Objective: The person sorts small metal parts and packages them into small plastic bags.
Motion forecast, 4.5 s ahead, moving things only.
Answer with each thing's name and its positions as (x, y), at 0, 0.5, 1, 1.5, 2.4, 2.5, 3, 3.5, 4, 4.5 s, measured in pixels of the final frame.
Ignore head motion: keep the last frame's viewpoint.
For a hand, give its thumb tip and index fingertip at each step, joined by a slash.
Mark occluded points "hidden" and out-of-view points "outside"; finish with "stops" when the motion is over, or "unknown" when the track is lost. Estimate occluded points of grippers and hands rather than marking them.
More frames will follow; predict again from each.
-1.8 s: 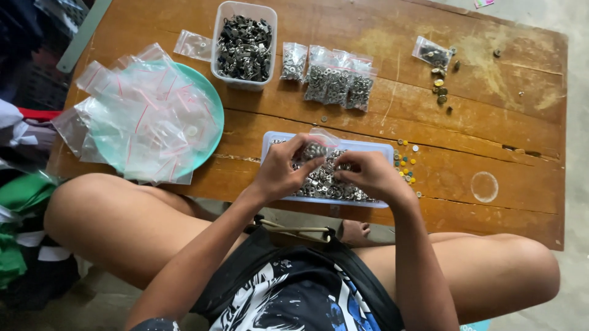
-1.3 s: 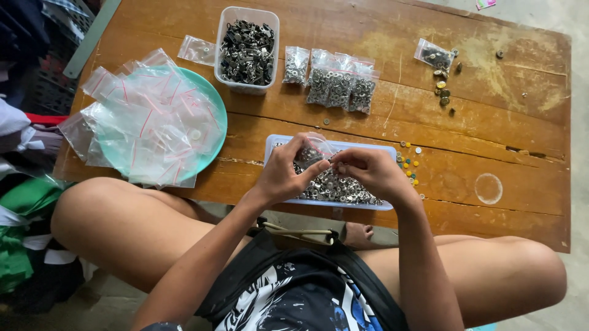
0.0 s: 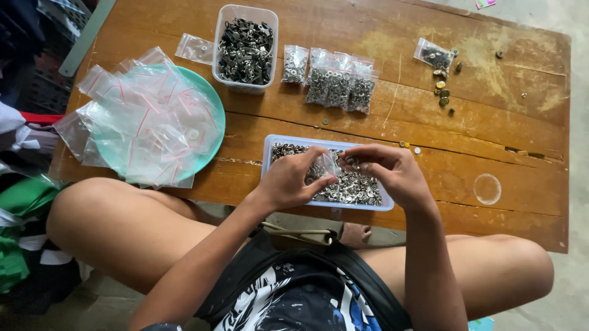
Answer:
small clear zip bag of silver metal parts: (322, 167) (325, 170) (325, 170) (327, 170) (315, 162) (315, 164) (323, 168) (325, 170) (322, 160) (320, 199)
left hand: (333, 181)/(330, 158) (334, 184)/(329, 164) (334, 184)/(332, 165) (335, 185)/(331, 166) (330, 178)/(327, 158) (332, 180)/(331, 156) (333, 183)/(331, 159) (332, 183)/(334, 159) (330, 177)/(331, 150) (331, 210)/(330, 192)
right hand: (359, 165)/(348, 149) (354, 168)/(340, 154) (342, 170)/(338, 153) (354, 170)/(337, 154) (351, 173)/(344, 161) (350, 171)/(342, 159) (353, 167)/(343, 154) (346, 169)/(336, 157) (348, 176)/(336, 165) (361, 200)/(352, 183)

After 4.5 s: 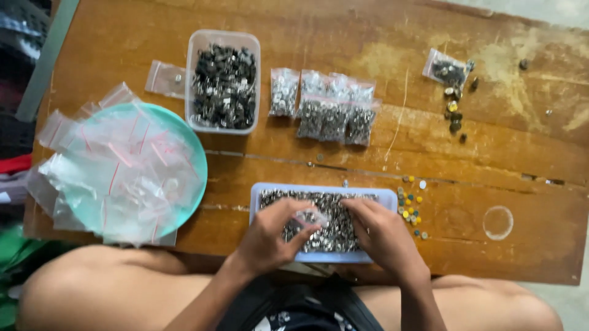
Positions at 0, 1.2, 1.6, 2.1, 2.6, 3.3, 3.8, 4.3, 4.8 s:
small clear zip bag of silver metal parts: (308, 220) (315, 190) (312, 188) (306, 184) (315, 191) (315, 194) (317, 194) (308, 181) (288, 167)
left hand: (319, 229)/(318, 212) (328, 201)/(320, 188) (326, 200)/(319, 186) (316, 189)/(312, 184) (325, 202)/(318, 187) (325, 209)/(328, 190) (324, 208)/(328, 191) (322, 188)/(319, 184) (300, 167)/(300, 165)
right hand: (350, 218)/(341, 202) (336, 197)/(330, 196) (339, 196)/(335, 194) (347, 192)/(342, 191) (339, 187)/(333, 178) (338, 188)/(325, 181) (338, 184)/(326, 178) (345, 192)/(336, 189) (302, 205)/(292, 187)

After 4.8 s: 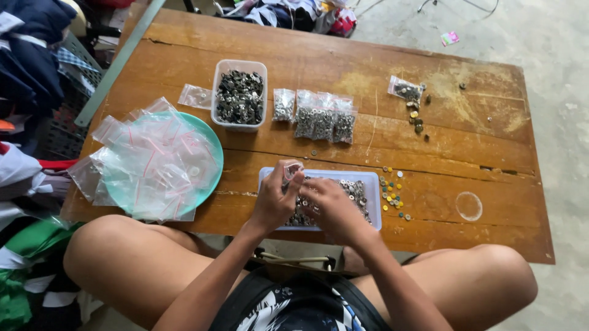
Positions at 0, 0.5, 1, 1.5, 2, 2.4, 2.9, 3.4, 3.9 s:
small clear zip bag of silver metal parts: (291, 173) (288, 171) (287, 170) (289, 170) (298, 176) (302, 178) (304, 185) (300, 179) (266, 162)
left hand: (303, 172)/(302, 170) (304, 173)/(299, 168) (301, 170)/(295, 164) (301, 170)/(295, 165) (313, 181)/(305, 172) (313, 182)/(308, 174) (316, 188)/(313, 180) (315, 185)/(311, 180) (279, 159)/(279, 153)
right hand: (304, 210)/(294, 192) (327, 200)/(324, 197) (310, 199)/(306, 192) (307, 200)/(302, 198) (320, 192)/(311, 183) (322, 194)/(315, 189) (326, 202)/(323, 193) (339, 193)/(335, 188) (274, 219)/(268, 193)

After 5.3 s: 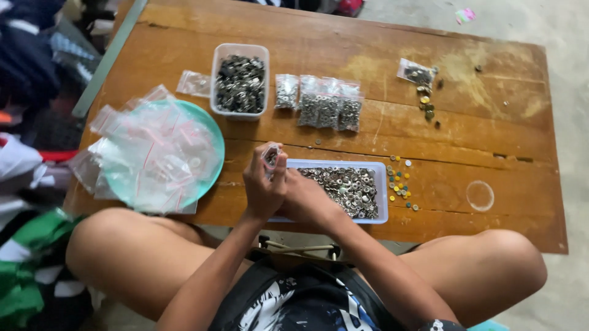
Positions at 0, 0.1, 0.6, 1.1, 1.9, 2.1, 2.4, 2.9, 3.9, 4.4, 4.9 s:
small clear zip bag of silver metal parts: (271, 157) (272, 157) (283, 160) (308, 180) (318, 190) (318, 191) (318, 189) (307, 173) (292, 155) (306, 168) (320, 179)
left hand: (281, 155)/(279, 147) (282, 155)/(279, 147) (293, 160)/(292, 152) (323, 186)/(316, 172) (325, 200)/(320, 187) (328, 199)/(321, 187) (327, 203)/(323, 186) (326, 183)/(316, 175) (300, 164)/(299, 145) (321, 176)/(315, 165) (328, 190)/(323, 178)
right hand: (271, 204)/(275, 186) (272, 201)/(274, 185) (306, 192)/(300, 195) (336, 187)/(328, 174) (338, 187)/(328, 178) (337, 188)/(325, 176) (329, 189)/(324, 180) (347, 182)/(341, 178) (274, 205)/(281, 200) (335, 183)/(329, 174) (336, 178)/(329, 163)

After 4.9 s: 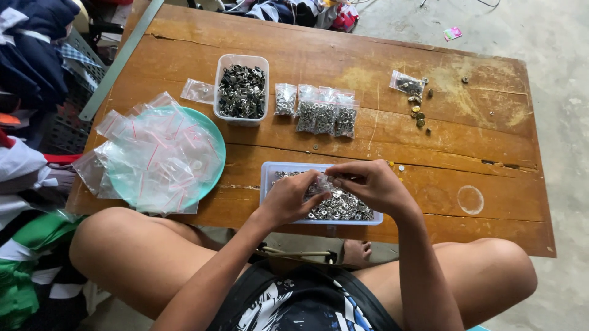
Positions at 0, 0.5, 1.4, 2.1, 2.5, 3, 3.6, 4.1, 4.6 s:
small clear zip bag of silver metal parts: (318, 186) (300, 169) (283, 158) (309, 180) (316, 187) (316, 187) (298, 175) (287, 165) (280, 164)
left hand: (326, 196)/(321, 185) (312, 180)/(309, 164) (295, 161)/(290, 143) (321, 187)/(317, 176) (324, 198)/(323, 184) (326, 198)/(326, 186) (315, 181)/(315, 173) (304, 167)/(301, 158) (297, 163)/(293, 161)
right hand: (334, 184)/(328, 170) (341, 186)/(334, 182) (277, 208)/(281, 202) (341, 191)/(332, 183) (336, 183)/(326, 175) (332, 184)/(326, 174) (339, 185)/(328, 183) (290, 193)/(285, 187) (277, 212)/(276, 208)

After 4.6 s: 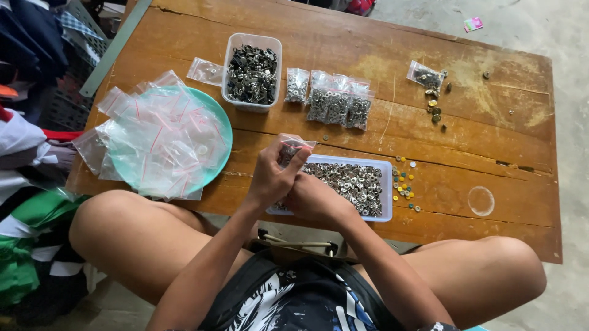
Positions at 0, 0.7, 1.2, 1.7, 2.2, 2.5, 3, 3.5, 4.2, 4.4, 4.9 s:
small clear zip bag of silver metal parts: (292, 151) (287, 149) (317, 168) (323, 179) (322, 178) (322, 176) (318, 167) (320, 170) (327, 175) (327, 179) (331, 183)
left hand: (310, 151)/(305, 148) (315, 156)/(302, 138) (334, 180)/(326, 166) (336, 191)/(330, 178) (336, 191)/(328, 177) (335, 189)/(332, 175) (329, 178)/(330, 168) (334, 181)/(332, 170) (339, 189)/(337, 173) (341, 197)/(337, 178) (340, 202)/(341, 179)
right hand: (284, 200)/(283, 196) (292, 193)/(289, 187) (350, 176)/(344, 164) (342, 178)/(334, 166) (340, 179)/(332, 167) (348, 171)/(342, 163) (342, 175)/(334, 166) (336, 175)/(327, 163) (339, 169)/(335, 162) (336, 168)/(331, 162) (333, 170)/(331, 169)

